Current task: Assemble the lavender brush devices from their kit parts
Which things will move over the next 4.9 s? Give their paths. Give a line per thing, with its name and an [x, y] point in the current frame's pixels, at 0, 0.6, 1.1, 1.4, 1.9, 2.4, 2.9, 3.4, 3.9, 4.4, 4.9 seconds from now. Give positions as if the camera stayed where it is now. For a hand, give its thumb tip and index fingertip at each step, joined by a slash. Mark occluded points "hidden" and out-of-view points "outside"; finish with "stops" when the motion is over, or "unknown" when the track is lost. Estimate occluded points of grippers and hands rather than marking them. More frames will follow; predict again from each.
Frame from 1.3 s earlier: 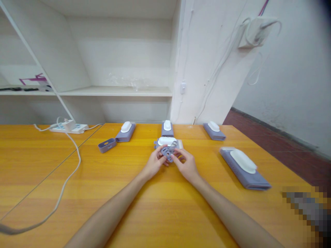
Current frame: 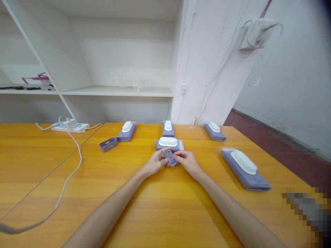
lavender slotted plate with metal spring: [170, 158] [172, 159] [172, 159] [171, 158] [171, 155] [171, 155] [172, 155] [172, 156] [171, 156] [171, 157] [165, 166]
left hand: [173, 160]/[174, 149] [172, 161]/[175, 151] [172, 161]/[174, 150] [171, 160]/[172, 150] [172, 160]/[167, 152] [172, 158]/[168, 153] [170, 156]/[168, 153] [169, 153]/[166, 153] [167, 150]/[165, 152] [140, 139]/[139, 138] [126, 142]/[119, 141]
right hand: [174, 156]/[173, 157] [173, 157]/[172, 159] [174, 157]/[174, 158] [174, 156]/[174, 157] [172, 157]/[171, 149] [172, 157]/[171, 151] [172, 158]/[171, 152] [170, 159]/[170, 150] [169, 160]/[171, 148] [170, 159]/[171, 150] [169, 166]/[167, 163]

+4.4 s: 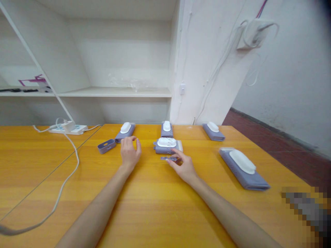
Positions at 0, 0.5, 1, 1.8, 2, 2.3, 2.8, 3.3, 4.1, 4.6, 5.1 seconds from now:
lavender slotted plate with metal spring: [170, 158] [164, 167] [160, 167] [164, 157] [163, 162] [165, 166] [167, 171] [172, 162] [190, 146] [181, 151] [179, 152]
lavender hollow end cap: [107, 146] hidden hidden [151, 153] [155, 159] [157, 161] [158, 161] [158, 161] [164, 159] [167, 162] [167, 162]
left hand: [138, 141]/[137, 139] [124, 144]/[118, 143] [149, 149]/[147, 152] [155, 156]/[154, 153] [159, 162]/[157, 158] [162, 165]/[162, 155] [163, 165]/[164, 155] [162, 164]/[162, 157] [167, 166]/[166, 148] [170, 169]/[172, 151] [169, 169]/[172, 151]
right hand: [168, 160]/[170, 151] [167, 167]/[166, 164] [164, 171]/[158, 160] [170, 166]/[164, 153] [170, 165]/[163, 165] [174, 164]/[164, 156] [174, 160]/[165, 154] [174, 156]/[173, 152] [177, 152]/[178, 146] [174, 155]/[174, 152] [174, 155]/[176, 151]

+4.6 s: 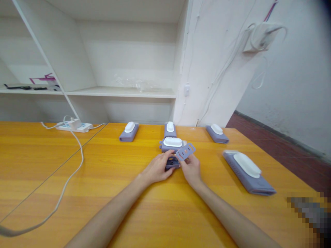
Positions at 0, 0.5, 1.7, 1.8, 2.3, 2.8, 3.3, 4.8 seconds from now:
lavender slotted plate with metal spring: [185, 152] [183, 153] [185, 144] [180, 146] [175, 149] [184, 144] [162, 133] [168, 134]
lavender hollow end cap: [172, 163] [172, 163] [173, 163] [173, 163] [172, 163] [173, 161] [169, 155] [148, 148]
left hand: [174, 169]/[176, 151] [173, 169]/[176, 152] [174, 171]/[176, 152] [174, 170]/[176, 153] [174, 170]/[176, 155] [175, 169]/[175, 151] [172, 160]/[165, 145] [143, 139]/[150, 140]
right hand: [178, 156]/[178, 153] [178, 156]/[180, 152] [176, 156]/[177, 154] [175, 157]/[175, 155] [172, 158]/[172, 156] [175, 157]/[176, 153] [174, 158]/[176, 148] [178, 159]/[181, 146]

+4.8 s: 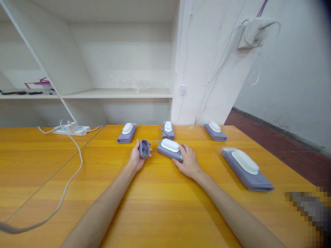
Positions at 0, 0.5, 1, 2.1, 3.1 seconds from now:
lavender slotted plate with metal spring: [165, 134] [166, 144] [159, 138] [157, 145] hidden
lavender hollow end cap: [145, 149] [145, 149] [138, 147] [136, 145] [147, 150]
lavender brush body with white pad: [171, 149] [170, 150] [171, 148] [172, 148] [166, 154]
left hand: [140, 140]/[147, 141] [142, 138]/[148, 142] [135, 136]/[141, 140] [141, 139]/[137, 138] [153, 143]/[151, 144]
right hand: [176, 159]/[178, 146] [179, 161]/[175, 144] [180, 156]/[179, 141] [184, 155]/[179, 141] [178, 161]/[173, 147]

